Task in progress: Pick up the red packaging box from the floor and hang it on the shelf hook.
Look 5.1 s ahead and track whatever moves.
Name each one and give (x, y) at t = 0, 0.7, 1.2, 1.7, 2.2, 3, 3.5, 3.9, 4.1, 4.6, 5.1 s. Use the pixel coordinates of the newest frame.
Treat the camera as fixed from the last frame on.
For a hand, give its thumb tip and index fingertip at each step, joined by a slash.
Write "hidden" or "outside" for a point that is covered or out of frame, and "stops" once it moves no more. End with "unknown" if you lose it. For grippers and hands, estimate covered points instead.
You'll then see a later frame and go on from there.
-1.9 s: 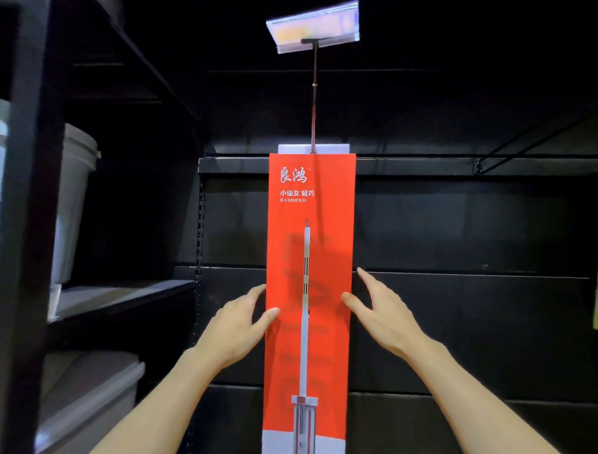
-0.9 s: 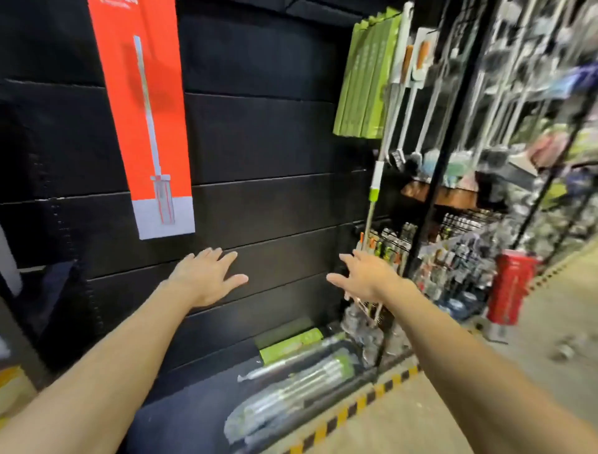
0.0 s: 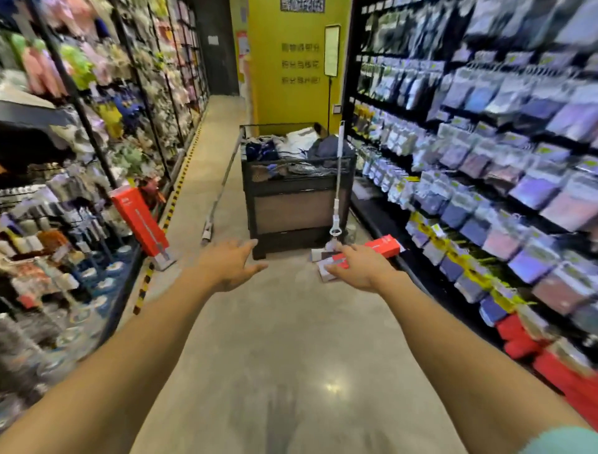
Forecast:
red mop packaging box: (366, 251) (366, 251) (366, 251) (366, 251) (366, 251) (366, 251) (366, 251) (365, 254) (367, 255) (366, 243) (353, 224)
left hand: (268, 261)/(254, 237) (325, 209)/(320, 199) (330, 192)/(326, 185) (349, 171)/(346, 167) (357, 170)/(357, 169) (372, 179)/(375, 180) (379, 214)/(381, 214) (383, 234)/(383, 234) (389, 234)/(389, 236) (387, 226)/(388, 225) (364, 206)/(368, 207)
right hand: (326, 266)/(340, 249) (359, 215)/(371, 213) (360, 198)/(370, 198) (370, 178)/(379, 179) (373, 175)/(383, 181) (383, 187)/(392, 195) (387, 224)/(394, 230) (392, 243)/(396, 246) (395, 243)/(398, 247) (392, 233)/(396, 235) (370, 211)/(376, 213)

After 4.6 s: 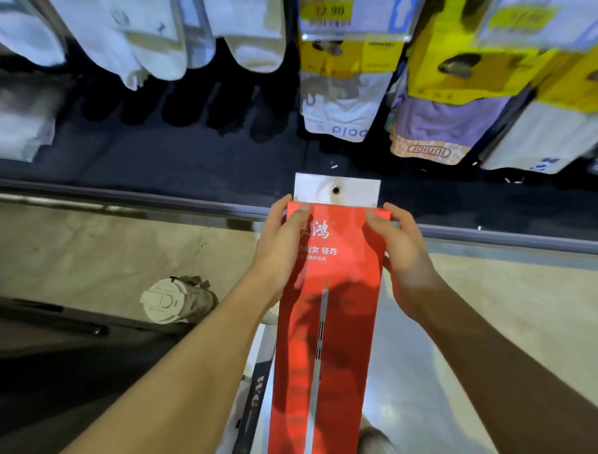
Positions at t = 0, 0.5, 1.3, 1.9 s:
red mop packaging box: (325, 337) outside outside hidden
left hand: (305, 204)/(300, 193) outside/(231, 392) unknown
right hand: (368, 215)/(376, 203) outside unknown

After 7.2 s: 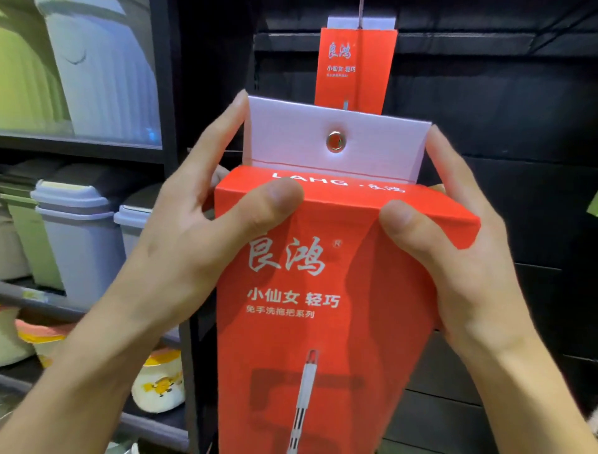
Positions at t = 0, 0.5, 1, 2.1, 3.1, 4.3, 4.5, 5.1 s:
red mop packaging box: (327, 346) (304, 212) (316, 122) (350, 102) (339, 137) (338, 160) stops
left hand: (305, 191)/(251, 70) (279, 116)/(264, 57) (286, 15)/outside outside (333, 52)/(317, 18) (327, 98)/(307, 68) (328, 102)/(309, 72) (329, 107)/(311, 80)

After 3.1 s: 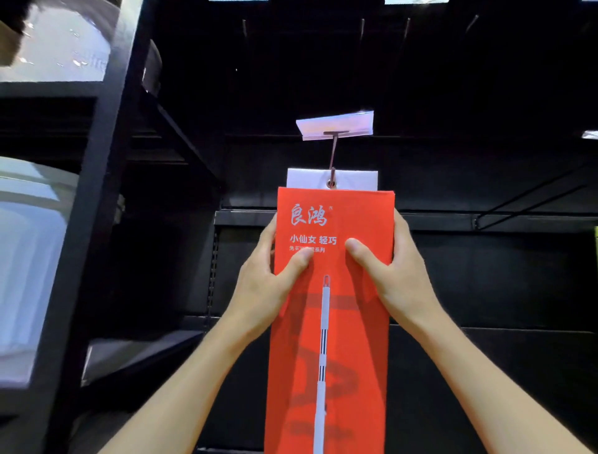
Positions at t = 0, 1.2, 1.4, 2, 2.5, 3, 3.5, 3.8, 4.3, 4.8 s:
red mop packaging box: (329, 346) (327, 371) (328, 366) (330, 366) (329, 385) (328, 385) (328, 385) (328, 385) hidden hidden
left hand: (313, 248)/(291, 212) (306, 293)/(279, 256) (306, 294)/(280, 259) (308, 298)/(283, 265) (298, 350)/(285, 303) outside/(259, 447) unknown
right hand: (349, 240)/(377, 200) (345, 308)/(375, 270) (343, 308)/(372, 272) (345, 311)/(373, 278) (361, 334)/(372, 298) outside unknown

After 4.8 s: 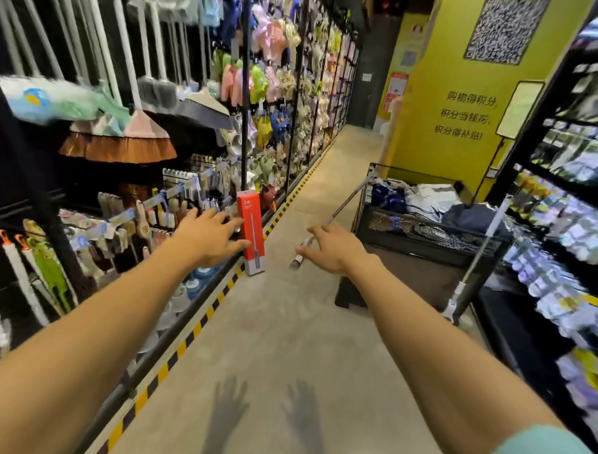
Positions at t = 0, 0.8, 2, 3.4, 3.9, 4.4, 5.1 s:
red mop packaging box: (252, 232) (252, 232) (252, 232) (249, 224) (249, 223) (255, 221) (262, 172)
left hand: (250, 240)/(240, 213) (249, 185)/(240, 177) (249, 166)/(242, 167) (247, 195)/(238, 191) (248, 198)/(235, 193) (256, 195)/(239, 188) (260, 137)/(244, 129)
right hand: (297, 247)/(310, 228) (282, 185)/(290, 179) (263, 165)/(268, 164) (254, 196)/(253, 192) (252, 198)/(252, 191) (260, 195)/(257, 186) (263, 142)/(264, 131)

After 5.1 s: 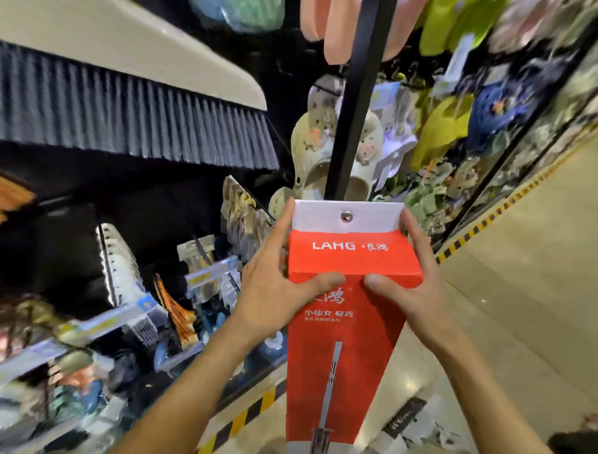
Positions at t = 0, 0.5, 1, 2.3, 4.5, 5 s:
red mop packaging box: (339, 332) outside hidden hidden hidden hidden
left hand: (343, 274)/(293, 196) (384, 220)/outside unknown
right hand: (365, 281)/(402, 212) (484, 246)/(564, 47) unknown

